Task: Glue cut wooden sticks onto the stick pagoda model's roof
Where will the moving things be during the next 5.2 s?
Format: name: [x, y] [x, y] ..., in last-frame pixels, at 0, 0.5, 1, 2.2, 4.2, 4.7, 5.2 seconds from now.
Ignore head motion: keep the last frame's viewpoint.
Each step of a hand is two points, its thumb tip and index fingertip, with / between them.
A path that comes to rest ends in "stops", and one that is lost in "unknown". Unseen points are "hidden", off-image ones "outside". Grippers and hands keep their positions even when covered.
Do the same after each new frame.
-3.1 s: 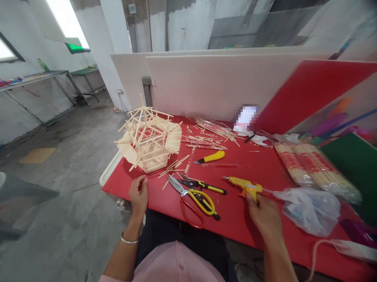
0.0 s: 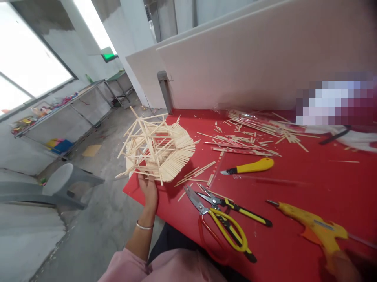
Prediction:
wooden stick pagoda model: [158, 150] [161, 151] [163, 152] [162, 149] [162, 151] [156, 165] [156, 168]
yellow hot glue gun: [315, 227] [314, 214] [313, 200] [238, 182] hidden [369, 265] [293, 232]
left hand: [151, 172]/[146, 166] [154, 174]/[147, 168] [155, 175]/[150, 170] [151, 171]/[155, 176] [195, 92]/[190, 89] [187, 90]/[188, 80] [193, 103]/[194, 95]

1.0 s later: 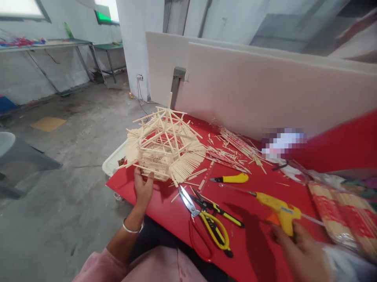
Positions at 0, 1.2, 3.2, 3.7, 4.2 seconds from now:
wooden stick pagoda model: [164, 149] [166, 146] [184, 152] [167, 165] [167, 168]
yellow hot glue gun: [281, 210] [245, 192] outside outside [331, 244]
left hand: [151, 171]/[144, 165] [150, 166]/[152, 172] [262, 103]/[261, 99] [246, 98]/[256, 89] [243, 113]/[252, 105]
right hand: [267, 219]/[273, 229] [231, 203]/[235, 204] outside outside [376, 263]/outside

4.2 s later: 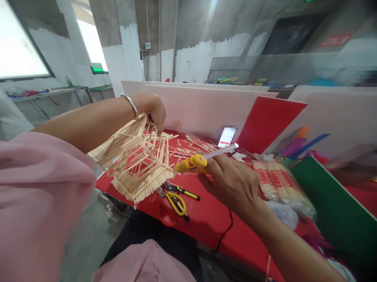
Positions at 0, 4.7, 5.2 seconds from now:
wooden stick pagoda model: [135, 158] hidden [128, 136]
yellow hot glue gun: [193, 164] hidden [218, 191]

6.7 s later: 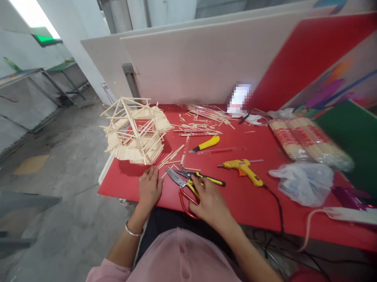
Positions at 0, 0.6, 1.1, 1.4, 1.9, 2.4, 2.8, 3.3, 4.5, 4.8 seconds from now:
shears with red and yellow handles: [184, 189] [190, 192] [201, 189] [205, 196] [208, 199] [203, 194] [196, 188] [197, 189] [197, 189] [188, 183]
black and yellow wire strippers: [202, 178] [200, 179] [208, 184] [210, 191] [211, 192] [207, 186] [198, 179] [205, 179] stops
small bunch of cut wooden sticks: [171, 158] [171, 158] [171, 158] [177, 154] [184, 150] [187, 134] [183, 134] stops
left hand: [160, 177]/[159, 168] [161, 177]/[162, 175] [164, 171]/[166, 173] [169, 164]/[169, 164] [184, 163]/[172, 157] [187, 144]/[183, 139] [172, 167]/[168, 173] [146, 179]/[147, 179] unknown
right hand: [194, 199]/[191, 176] [191, 199]/[199, 181] [209, 200]/[207, 181] [215, 207]/[209, 186] [215, 210]/[208, 186] [209, 205]/[203, 184] [203, 196]/[197, 179] [174, 166]/[174, 168] [178, 155]/[173, 152] [194, 179]/[188, 175]

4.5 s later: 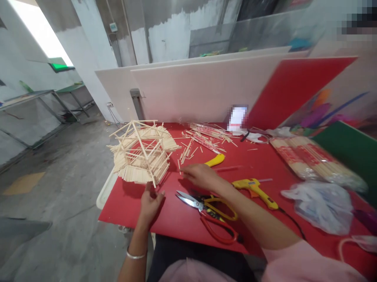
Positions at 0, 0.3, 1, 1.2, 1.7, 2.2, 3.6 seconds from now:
wooden stick pagoda model: [144, 155] [144, 156] [145, 169] [145, 170] [145, 171] [144, 170] [141, 167]
shears with red and yellow handles: [209, 213] [199, 207] [207, 209] [206, 209] [208, 210] [209, 200] [191, 167]
right hand: [185, 174]/[180, 172] [205, 202]/[198, 197] [219, 220]/[210, 206] [219, 220]/[210, 205] [220, 221]/[209, 203] [216, 207]/[213, 193] [192, 173]/[189, 168]

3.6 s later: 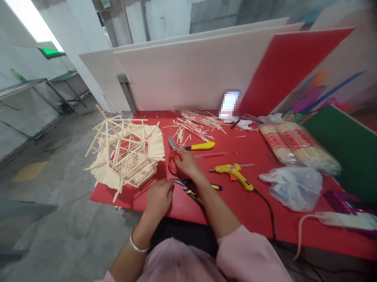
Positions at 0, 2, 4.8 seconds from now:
wooden stick pagoda model: [127, 153] [136, 148] hidden
left hand: [171, 185]/[175, 184] [144, 177]/[145, 178] unknown
right hand: [177, 158]/[176, 154] [158, 176]/[159, 162] [120, 250]/[118, 251]

